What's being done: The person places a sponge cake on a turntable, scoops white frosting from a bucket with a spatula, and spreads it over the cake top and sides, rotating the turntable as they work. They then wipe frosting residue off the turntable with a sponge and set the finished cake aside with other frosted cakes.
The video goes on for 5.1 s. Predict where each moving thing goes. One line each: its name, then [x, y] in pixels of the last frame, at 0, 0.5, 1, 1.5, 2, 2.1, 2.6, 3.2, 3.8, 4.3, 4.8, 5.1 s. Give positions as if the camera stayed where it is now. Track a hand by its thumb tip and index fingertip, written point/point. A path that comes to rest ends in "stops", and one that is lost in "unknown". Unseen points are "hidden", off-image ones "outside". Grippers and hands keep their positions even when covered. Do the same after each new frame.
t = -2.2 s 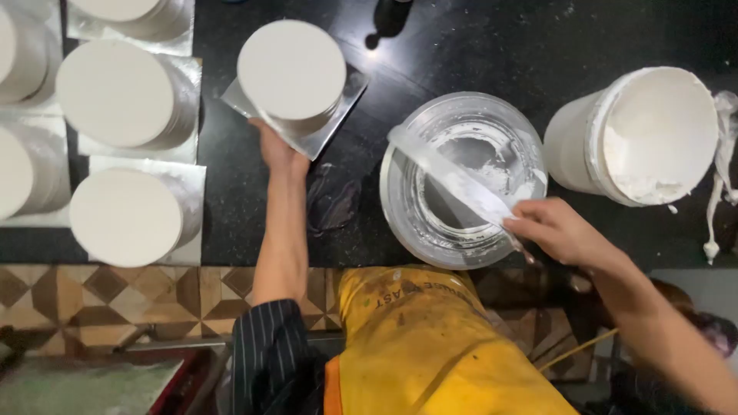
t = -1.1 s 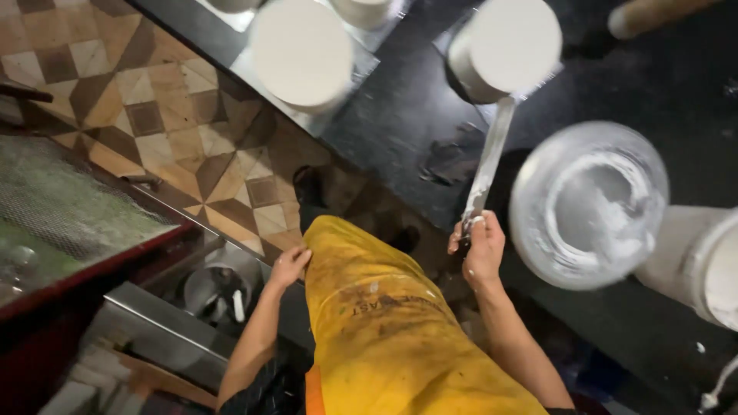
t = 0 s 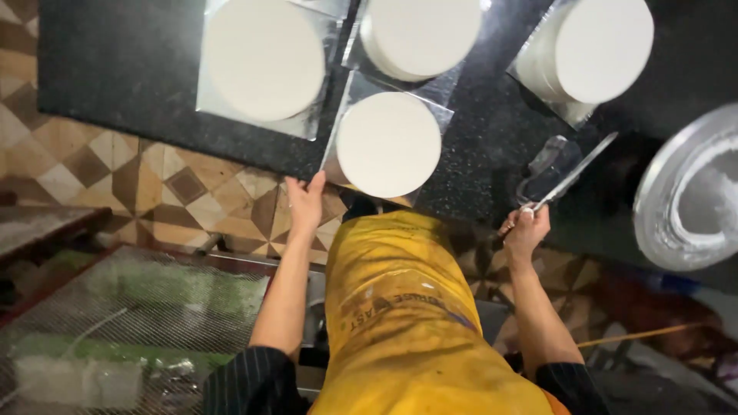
long metal icing spatula: [559, 187] [555, 208] [544, 210] [558, 206] [571, 249] [564, 259] [564, 266] [517, 308] [571, 321] [686, 315] outside outside
left hand: [320, 173]/[304, 162] [310, 175]/[306, 180] [312, 170]/[311, 166] [223, 207]/[228, 205] [60, 206]/[58, 210] [26, 191]/[9, 193] [132, 73]/[89, 50] [257, 1]/outside [586, 206]/[602, 179] [511, 179]/[510, 152] [482, 174]/[475, 159] [477, 173]/[468, 161]
right hand: [530, 204]/[526, 211] [522, 218]/[521, 219] [514, 224]/[513, 220] [521, 216]/[531, 224] [537, 250]/[530, 271] [532, 255]/[525, 276] [533, 260]/[525, 277] [501, 300]/[490, 307] [550, 309]/[540, 318] [660, 302]/[646, 302] outside/[719, 266] outside/[723, 214]

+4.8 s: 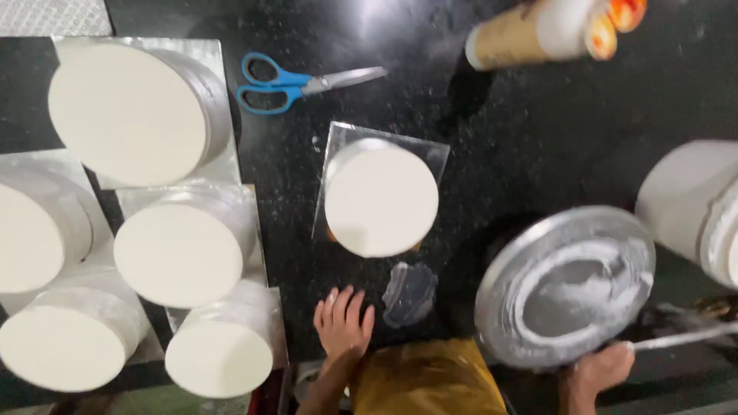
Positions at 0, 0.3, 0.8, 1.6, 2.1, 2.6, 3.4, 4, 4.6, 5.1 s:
long metal icing spatula: [663, 341] [658, 306] [649, 298] [640, 332] [641, 332] [661, 313] outside [609, 326] [501, 279] [487, 255]
left hand: [369, 308]/[359, 294] [367, 302]/[356, 292] [362, 312]/[351, 304] [381, 288]/[372, 277] [377, 289]/[371, 282] [320, 347]/[313, 340] [334, 249]/[330, 245] [335, 277]/[333, 274] [349, 293]/[351, 296] [327, 299]/[325, 287]
right hand: [621, 345]/[604, 354] [619, 316]/[601, 309] [618, 313]/[596, 302] [616, 339]/[584, 312] [624, 336]/[599, 298] [647, 320]/[606, 310] outside/[693, 390] [573, 334]/[563, 331] [483, 303]/[490, 301] [471, 287]/[479, 284]

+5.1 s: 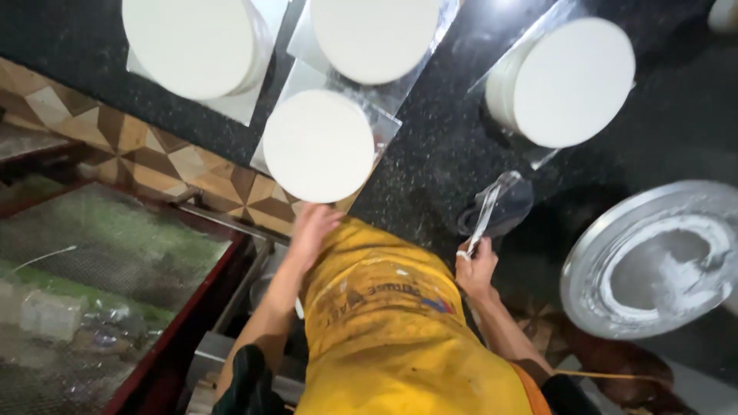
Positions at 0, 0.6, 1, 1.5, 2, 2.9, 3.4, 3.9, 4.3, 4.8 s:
long metal icing spatula: [484, 219] [469, 217] [472, 200] [476, 192] [521, 223] [490, 262] [491, 248] [460, 255] [449, 249] [460, 140]
left hand: [322, 207]/[324, 199] [256, 168]/[256, 161] [239, 142]/[223, 133] [231, 104]/[164, 118] [189, 118]/[120, 64] [165, 47]/[182, 27] outside outside outside outside
right hand: [459, 245]/[468, 247] [450, 239]/[462, 237] [451, 225]/[463, 225] [458, 219]/[469, 220] [484, 239]/[500, 248] [458, 260]/[457, 279] [456, 258]/[454, 278] [436, 257]/[436, 275] [424, 246]/[423, 261] [442, 144]/[430, 152]

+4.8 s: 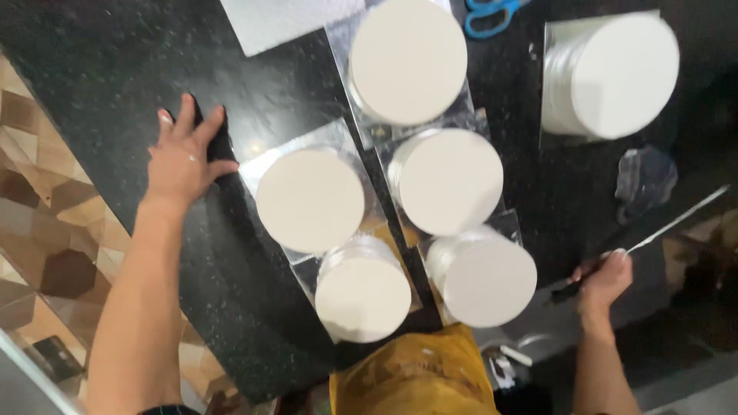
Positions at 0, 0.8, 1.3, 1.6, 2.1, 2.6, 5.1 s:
long metal icing spatula: [646, 240] [646, 225] [621, 232] [594, 257] [573, 228] [591, 260] outside
left hand: [234, 170]/[220, 108] [242, 164]/[230, 104] [236, 122]/[227, 55] [255, 73]/outside [248, 31]/outside [471, 191]/[465, 167] [494, 223]/[490, 200]
right hand: [626, 249]/[607, 255] [616, 232]/[601, 242] [592, 237]/[582, 250] [564, 257]/[554, 266] [546, 235]/[541, 246] [567, 269]/[571, 274] [724, 243]/[698, 242]

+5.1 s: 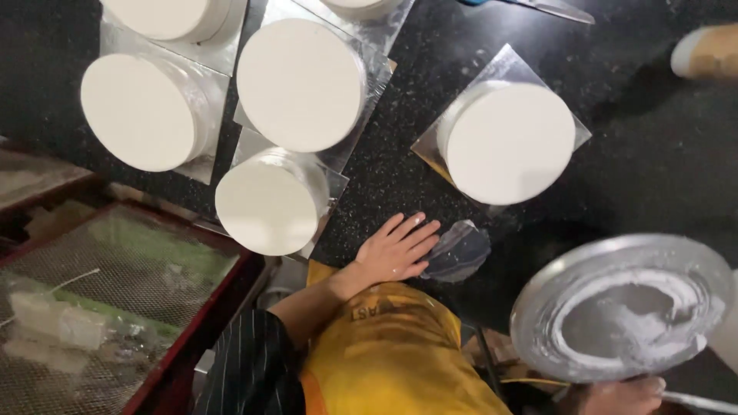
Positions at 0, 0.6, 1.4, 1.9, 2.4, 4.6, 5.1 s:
long metal icing spatula: [692, 401] [655, 399] [652, 403] [682, 404] [695, 392] hidden hidden
left hand: [425, 260]/[434, 235] [415, 259]/[424, 233] [426, 261]/[435, 238] [429, 263]/[437, 239] [433, 262]/[441, 236] [438, 252]/[443, 231] [448, 235]/[454, 216]
right hand: [650, 404]/[626, 385] [625, 379]/[607, 371] [626, 387]/[606, 380] [647, 385]/[625, 378] [665, 373]/[642, 369] unknown

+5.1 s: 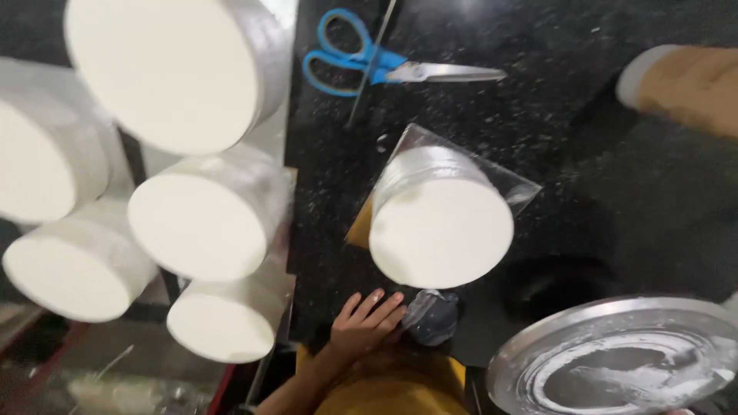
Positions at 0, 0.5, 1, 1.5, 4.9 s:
left hand: [401, 323]/[401, 307] [404, 325]/[408, 307] [418, 348]/[411, 328] [411, 370]/[414, 356] [269, 142]/[257, 131]

